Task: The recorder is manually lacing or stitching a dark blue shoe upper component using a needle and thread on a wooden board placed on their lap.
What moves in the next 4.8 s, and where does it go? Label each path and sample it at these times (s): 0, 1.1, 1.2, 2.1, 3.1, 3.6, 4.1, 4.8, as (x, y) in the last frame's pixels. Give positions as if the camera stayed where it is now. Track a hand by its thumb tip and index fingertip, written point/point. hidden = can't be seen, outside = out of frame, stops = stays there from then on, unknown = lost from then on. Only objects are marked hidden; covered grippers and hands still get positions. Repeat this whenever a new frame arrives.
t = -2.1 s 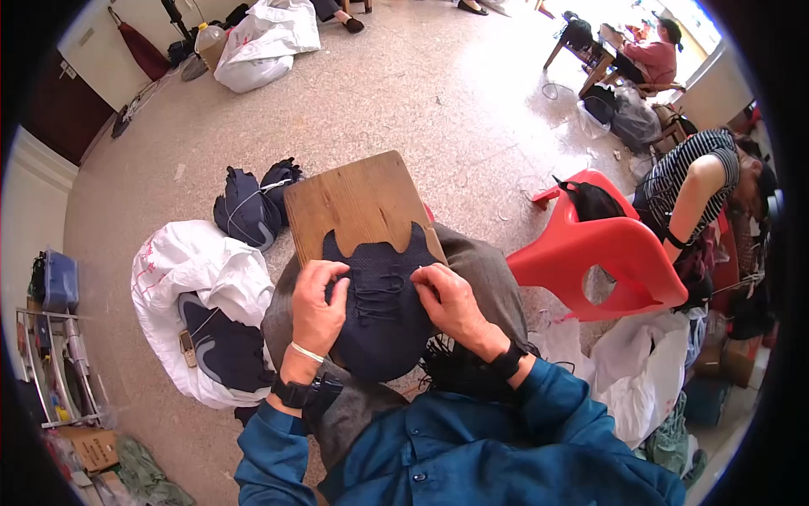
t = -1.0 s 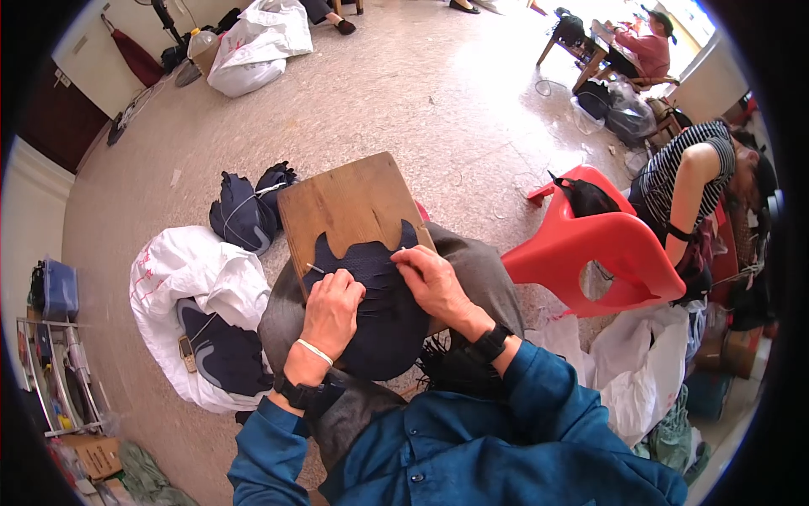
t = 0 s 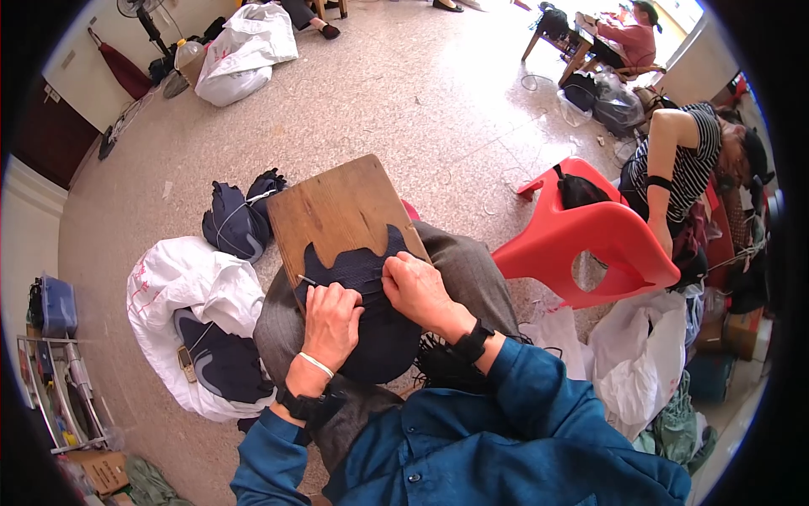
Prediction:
dark shoelace with pale tips: (370, 292) (369, 296) (368, 297) (337, 302) (362, 303) stops
left hand: (359, 307)/(358, 304) (350, 305)/(347, 297) (348, 310)/(346, 302) (335, 307)/(333, 301) (343, 318)/(338, 314) (349, 313)/(347, 308) (350, 305)/(351, 296) (351, 313)/(346, 309)
right hand: (387, 274)/(392, 273) (397, 270)/(396, 270) (402, 269)/(398, 268) (346, 309)/(348, 303) (401, 304)/(397, 297) (401, 301)/(396, 296) stops

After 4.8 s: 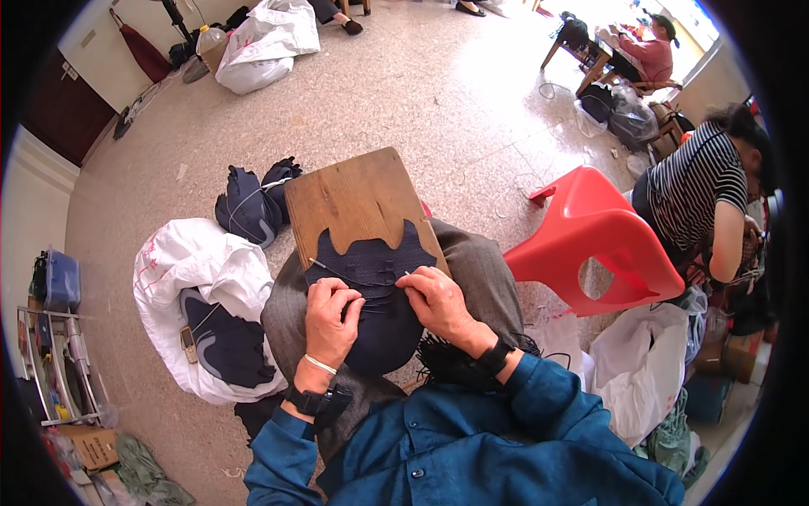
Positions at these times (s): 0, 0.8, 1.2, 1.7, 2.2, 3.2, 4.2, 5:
dark shoelace with pale tips: (375, 290) (368, 290) (369, 288) (374, 289) (358, 290) (380, 291) (379, 291) (363, 293)
left hand: (360, 301)/(355, 296) (354, 305)/(350, 296) (352, 307)/(352, 293) (350, 302)/(350, 294) (354, 304)/(351, 298) (363, 302)/(361, 297) (365, 316)/(364, 313) (357, 314)/(347, 305)
right hand: (409, 289)/(402, 284) (388, 297)/(391, 292) (391, 286)/(396, 284) (406, 290)/(406, 287) (370, 305)/(373, 301) (412, 301)/(408, 297) (407, 303)/(406, 297) (384, 302)/(390, 300)

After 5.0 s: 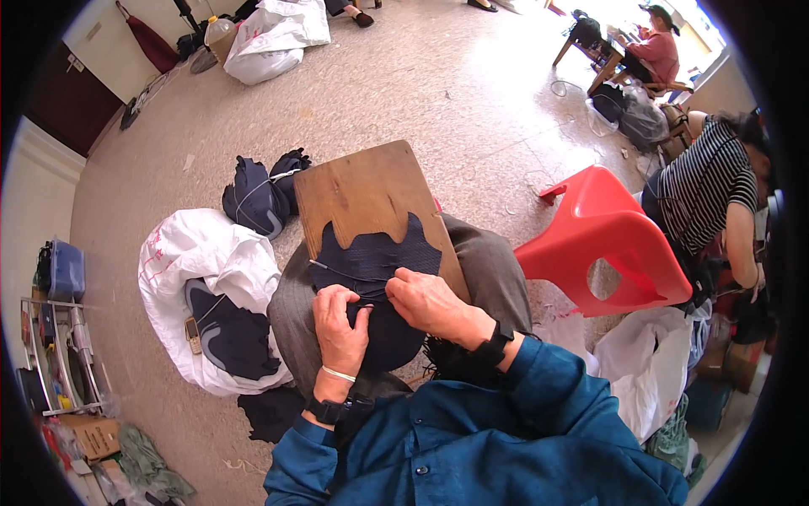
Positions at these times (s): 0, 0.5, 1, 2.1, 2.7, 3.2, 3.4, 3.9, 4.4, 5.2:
left hand: (366, 309)/(356, 300) (367, 308)/(356, 301) (365, 305)/(357, 302) (362, 293)/(358, 290) (350, 286)/(349, 282) (362, 292)/(360, 290) (367, 294)/(364, 291) (373, 292)/(367, 289) stops
right hand: (393, 297)/(399, 295) (403, 294)/(408, 291) (414, 285)/(414, 283) (407, 294)/(408, 286) (409, 290)/(408, 285) (410, 290)/(408, 285) (409, 290)/(408, 286) (405, 297)/(403, 291) stops

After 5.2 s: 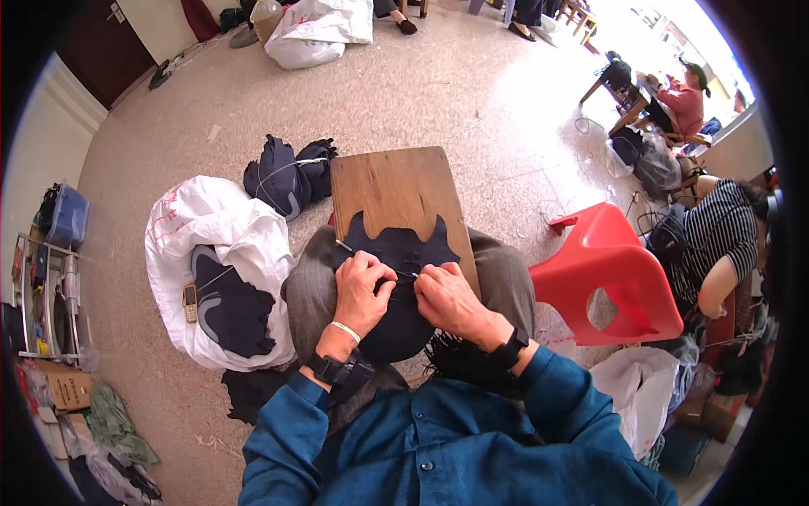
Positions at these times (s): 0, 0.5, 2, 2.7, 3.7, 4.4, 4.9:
left hand: (392, 282)/(391, 281) (373, 299)/(372, 290) (394, 296)/(393, 292) (381, 293)/(382, 290) (382, 294)/(379, 278) (378, 274)/(382, 267) (349, 273)/(357, 265)
right hand: (420, 295)/(421, 292) (406, 299)/(414, 294) (418, 313)/(425, 293) (414, 289)/(419, 285) (407, 285)/(409, 283) (431, 281)/(435, 263) (416, 296)/(427, 258)

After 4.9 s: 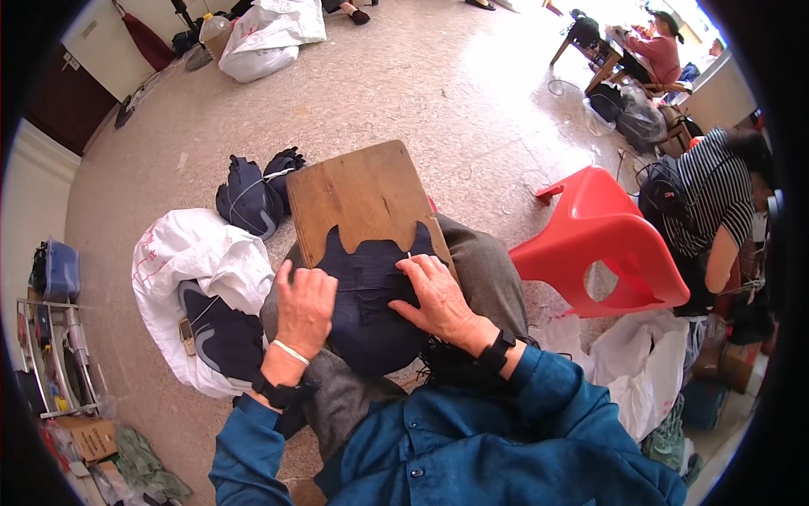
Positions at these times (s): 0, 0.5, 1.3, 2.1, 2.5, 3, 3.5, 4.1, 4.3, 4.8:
left hand: (322, 292)/(328, 283) (338, 291)/(342, 285) (333, 258)/(345, 254) (339, 290)/(338, 287) (341, 291)/(340, 292) (343, 284)/(341, 286) (353, 279)/(353, 277) (352, 280)/(350, 281) stops
right hand: (395, 305)/(400, 264) (411, 277)/(407, 267) (411, 280)/(407, 276) (411, 281)/(408, 276) (411, 279)/(408, 276) (383, 292)/(374, 266) (380, 293)/(371, 264) (373, 287)/(370, 271) (377, 282)/(376, 271) (376, 278)/(379, 272)

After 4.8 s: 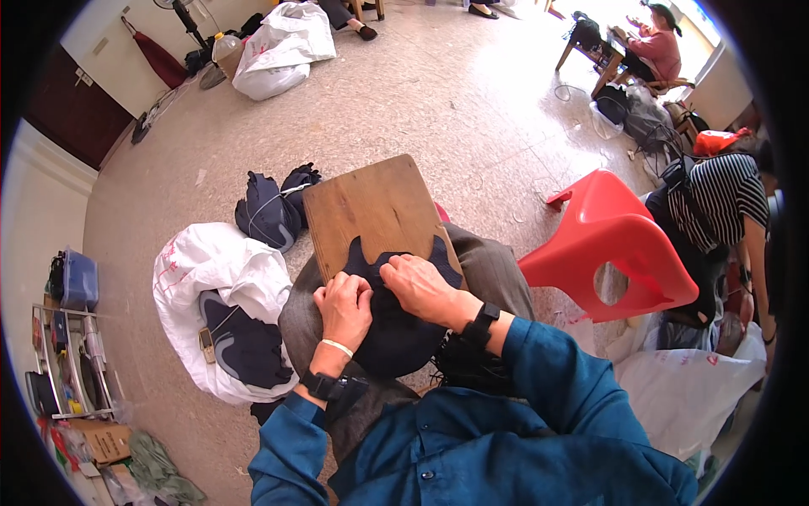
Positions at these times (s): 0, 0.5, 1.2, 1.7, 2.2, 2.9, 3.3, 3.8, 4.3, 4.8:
dark shoelace with pale tips: (380, 292) (385, 295) (396, 296) (408, 298) (414, 290) (403, 295) (400, 295) (406, 297) stops
left hand: (369, 292)/(367, 290) (373, 285)/(371, 285) (371, 292)/(370, 281) (393, 292)/(395, 277) (409, 288)/(409, 277) (389, 284)/(387, 283) (392, 278)/(393, 276) (400, 287)/(398, 286) stops
right hand: (389, 284)/(392, 278) (395, 283)/(397, 277) (424, 292)/(427, 284) (421, 290)/(424, 284) (423, 283)/(420, 275) (433, 291)/(430, 280) (429, 291)/(426, 280) (426, 291)/(425, 281) (415, 304)/(415, 283) (420, 301)/(419, 281)

